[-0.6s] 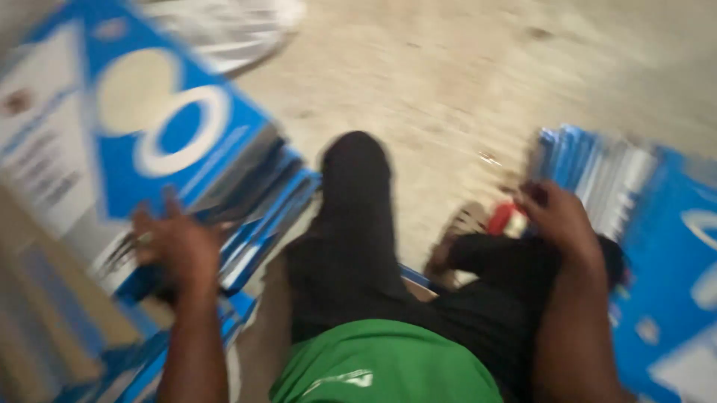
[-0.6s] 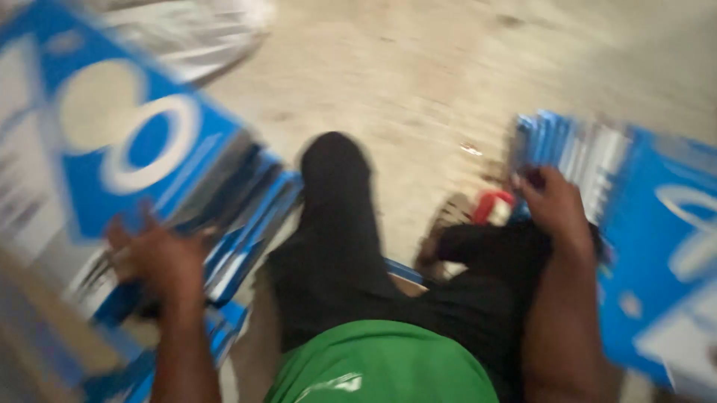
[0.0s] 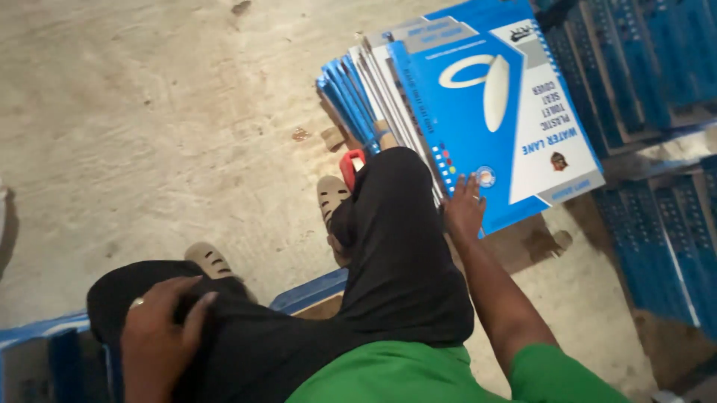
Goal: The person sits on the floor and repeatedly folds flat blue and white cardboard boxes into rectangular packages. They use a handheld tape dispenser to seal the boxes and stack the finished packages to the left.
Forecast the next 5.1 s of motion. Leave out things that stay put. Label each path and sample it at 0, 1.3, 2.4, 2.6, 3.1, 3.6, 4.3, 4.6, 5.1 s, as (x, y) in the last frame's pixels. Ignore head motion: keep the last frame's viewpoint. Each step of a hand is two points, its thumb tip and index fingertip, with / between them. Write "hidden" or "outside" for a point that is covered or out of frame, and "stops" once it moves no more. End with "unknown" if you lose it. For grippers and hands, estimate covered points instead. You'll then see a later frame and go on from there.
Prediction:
blue and white cardboard box: (499, 125) (221, 167) (195, 185) (183, 194) (188, 190) (198, 171) (223, 170) (205, 171) (202, 175)
left hand: (209, 297)/(193, 283) (116, 156)/(102, 169) (128, 154)/(95, 165) (154, 158)/(88, 163) (167, 170)/(95, 151) (170, 180)/(133, 148) (131, 194)/(106, 170) (115, 192)/(75, 173) (96, 180)/(78, 176)
right hand: (441, 200)/(466, 176) (340, 83)/(346, 72) (269, 156)/(253, 125) (248, 155)/(240, 120) (192, 157)/(167, 137) (199, 146)/(175, 122) (335, 120)/(331, 81) (315, 109)/(335, 67) (316, 103)/(325, 86)

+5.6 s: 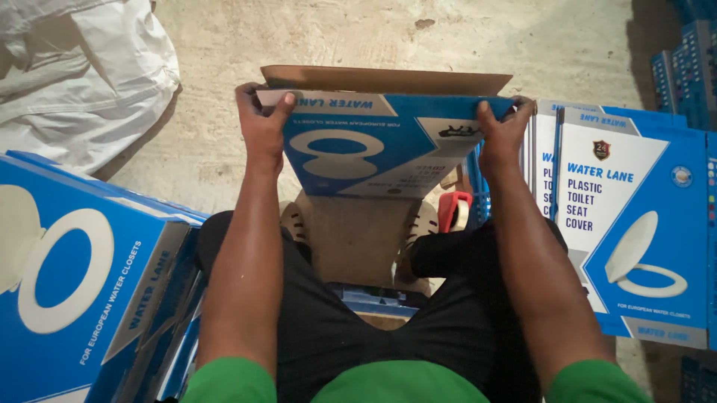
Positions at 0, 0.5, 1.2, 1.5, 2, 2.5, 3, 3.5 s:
blue and white cardboard box: (381, 138) (382, 142) (374, 144) (389, 143) (389, 133) (377, 124) (385, 121) (387, 124)
left hand: (292, 97)/(267, 86) (299, 104)/(273, 81) (292, 113)/(280, 89) (290, 126)/(311, 100) (365, 141)/(375, 84) (387, 131)/(413, 87) (390, 126)/(412, 94) (384, 128)/(395, 93)
right hand: (483, 106)/(506, 99) (463, 104)/(516, 63) (393, 146)/(390, 102) (402, 125)/(388, 92) (443, 110)/(490, 75) (470, 97)/(491, 71) (551, 155)/(541, 152) (450, 235)/(455, 233)

